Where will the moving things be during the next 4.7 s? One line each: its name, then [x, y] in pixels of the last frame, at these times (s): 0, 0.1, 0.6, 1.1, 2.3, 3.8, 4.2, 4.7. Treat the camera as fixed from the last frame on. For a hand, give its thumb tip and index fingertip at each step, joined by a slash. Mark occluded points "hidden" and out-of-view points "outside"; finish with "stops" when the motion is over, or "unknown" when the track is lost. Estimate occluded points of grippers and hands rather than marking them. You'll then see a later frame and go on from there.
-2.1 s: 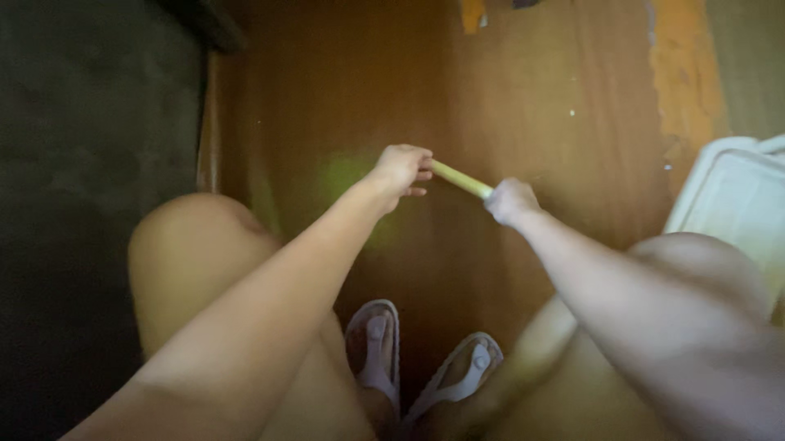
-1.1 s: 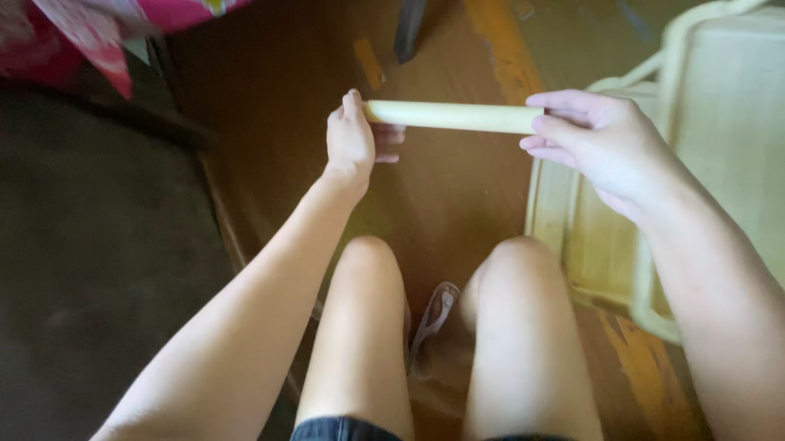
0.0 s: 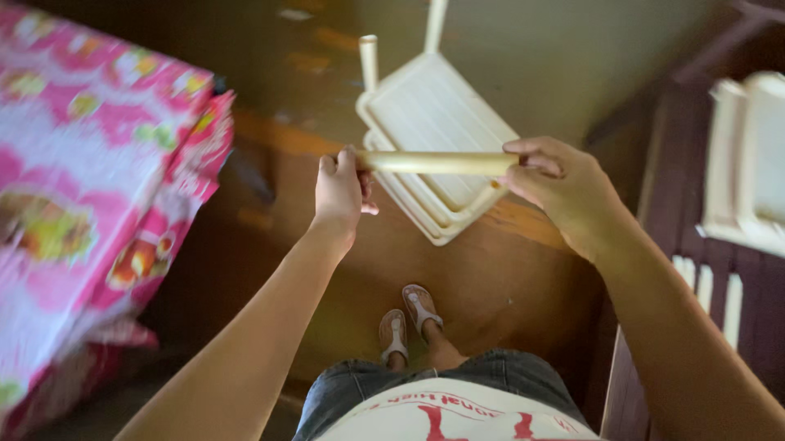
cream plastic tube: [435, 163] [463, 178] [638, 263] outside [719, 315] [699, 307] stops
left hand: [349, 149]/[361, 164] [379, 153]/[391, 173] [563, 191]/[565, 208] outside/[765, 230] [721, 268]/[707, 273] [763, 276]/[749, 283] outside outside
right hand: [509, 177]/[506, 154] [539, 203]/[539, 178] [730, 335]/[733, 328] outside [725, 365]/[711, 364] [782, 371]/[781, 367] outside outside

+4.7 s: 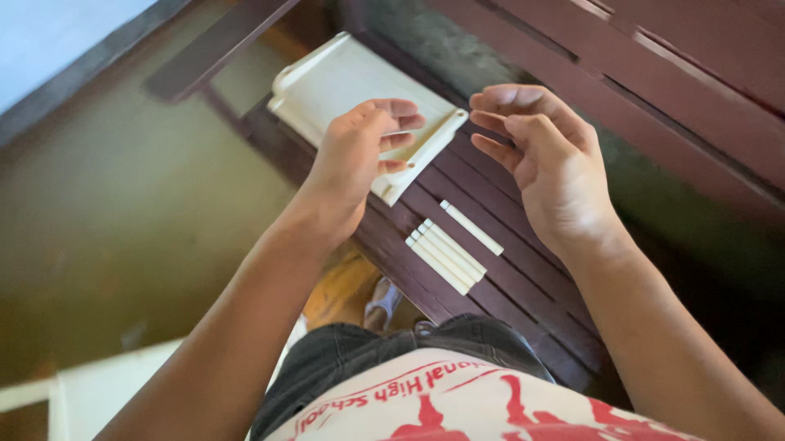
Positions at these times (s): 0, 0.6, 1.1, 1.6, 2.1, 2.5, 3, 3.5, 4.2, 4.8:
left hand: [389, 119]/[413, 111] [241, 370]/[262, 338] outside outside outside outside outside outside outside outside
right hand: [522, 124]/[495, 101] [340, 286]/[308, 290] outside outside outside [221, 439]/[236, 438] outside/[250, 435] outside outside outside

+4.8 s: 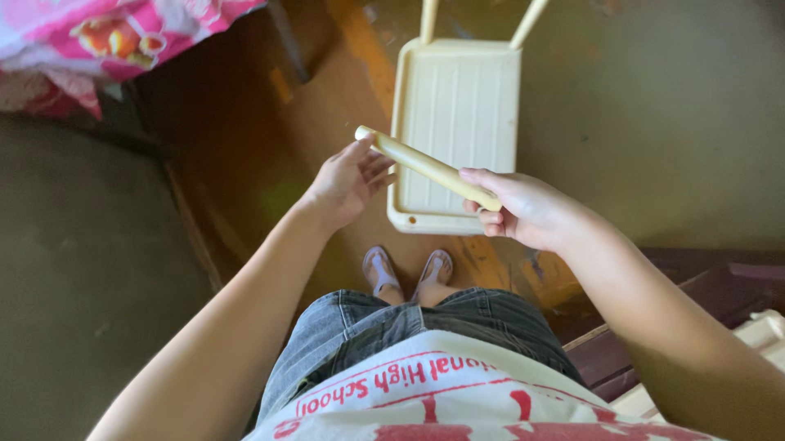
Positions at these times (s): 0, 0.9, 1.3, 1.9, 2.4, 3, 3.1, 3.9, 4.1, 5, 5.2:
cream plastic tube: [428, 167] [641, 169] [651, 324] outside outside outside outside outside outside outside outside
left hand: [364, 138]/[378, 144] [581, 84]/[577, 98] [640, 213]/[624, 223] outside outside outside outside outside/[546, 431] outside/[551, 432] outside outside
right hand: [467, 171]/[461, 190] [725, 249]/[702, 236] outside/[664, 413] outside outside outside outside outside outside outside outside

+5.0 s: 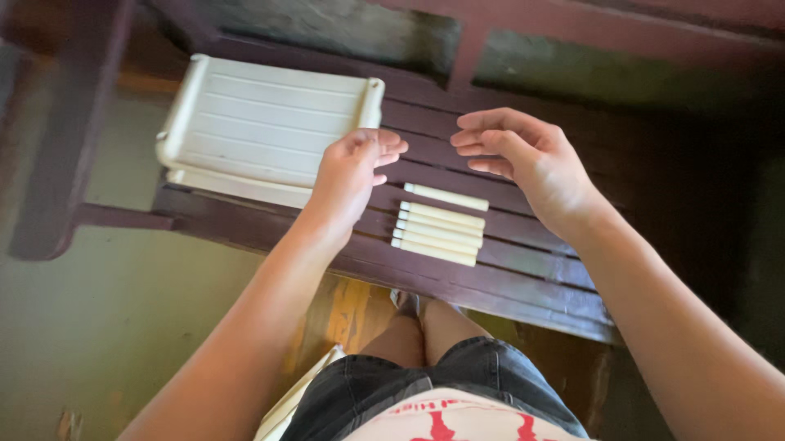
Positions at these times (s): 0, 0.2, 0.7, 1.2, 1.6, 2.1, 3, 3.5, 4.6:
left hand: [374, 140]/[394, 142] [342, 142]/[366, 132] [299, 281]/[318, 250] outside outside outside outside outside outside
right hand: [488, 133]/[463, 124] [462, 116]/[430, 107] [420, 212]/[376, 214] [285, 384]/[250, 396] outside outside outside outside outside

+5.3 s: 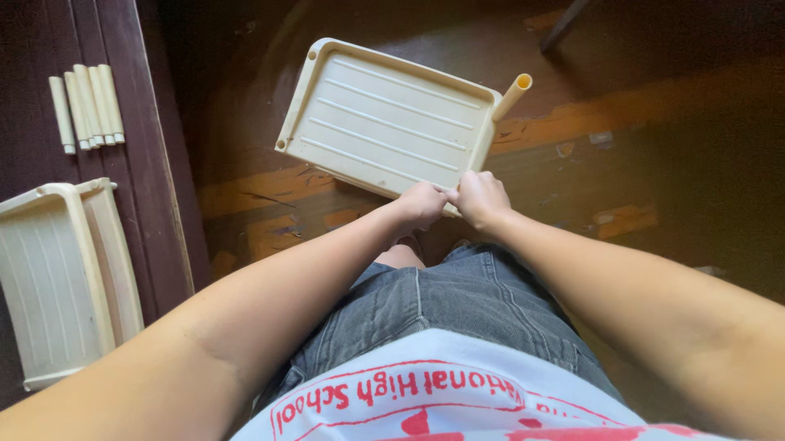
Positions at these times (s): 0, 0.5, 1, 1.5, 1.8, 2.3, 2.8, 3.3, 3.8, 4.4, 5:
cream plastic tube: [464, 200] [457, 165] [433, 163] [181, 167] [27, 181] outside outside outside outside [24, 99] [82, 113]
left hand: [443, 199]/[454, 203] [394, 164]/[396, 170] [325, 186]/[349, 186] [85, 228]/[118, 218] outside outside outside outside outside [43, 140]/[58, 143] [100, 153]/[110, 154]
right hand: [446, 194]/[464, 197] [520, 142]/[503, 155] [538, 113]/[529, 126] [247, 95]/[253, 104] [64, 99]/[78, 109] outside outside outside outside [10, 45]/[26, 53] [65, 72]/[77, 78]

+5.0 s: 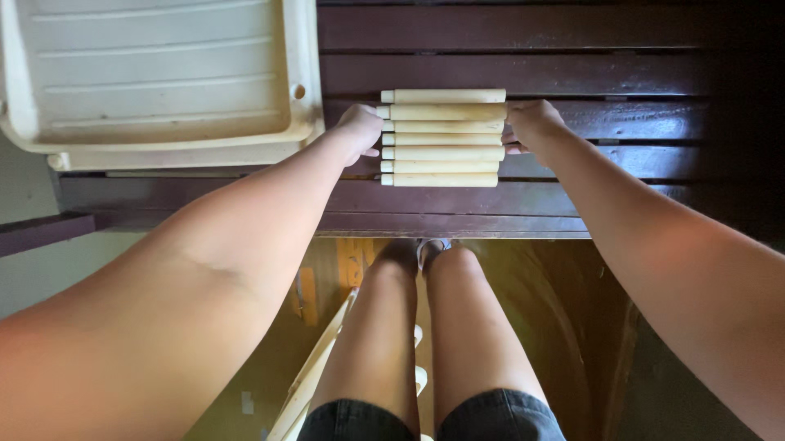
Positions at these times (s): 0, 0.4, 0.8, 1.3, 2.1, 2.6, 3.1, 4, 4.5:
left hand: [380, 120]/[384, 118] [386, 121]/[388, 117] [380, 105]/[386, 109] [328, 48]/[388, 44] outside/[105, 314] outside outside outside outside
right hand: [505, 109]/[497, 114] [501, 117]/[495, 120] [513, 111]/[508, 111] [609, 11]/outside unknown

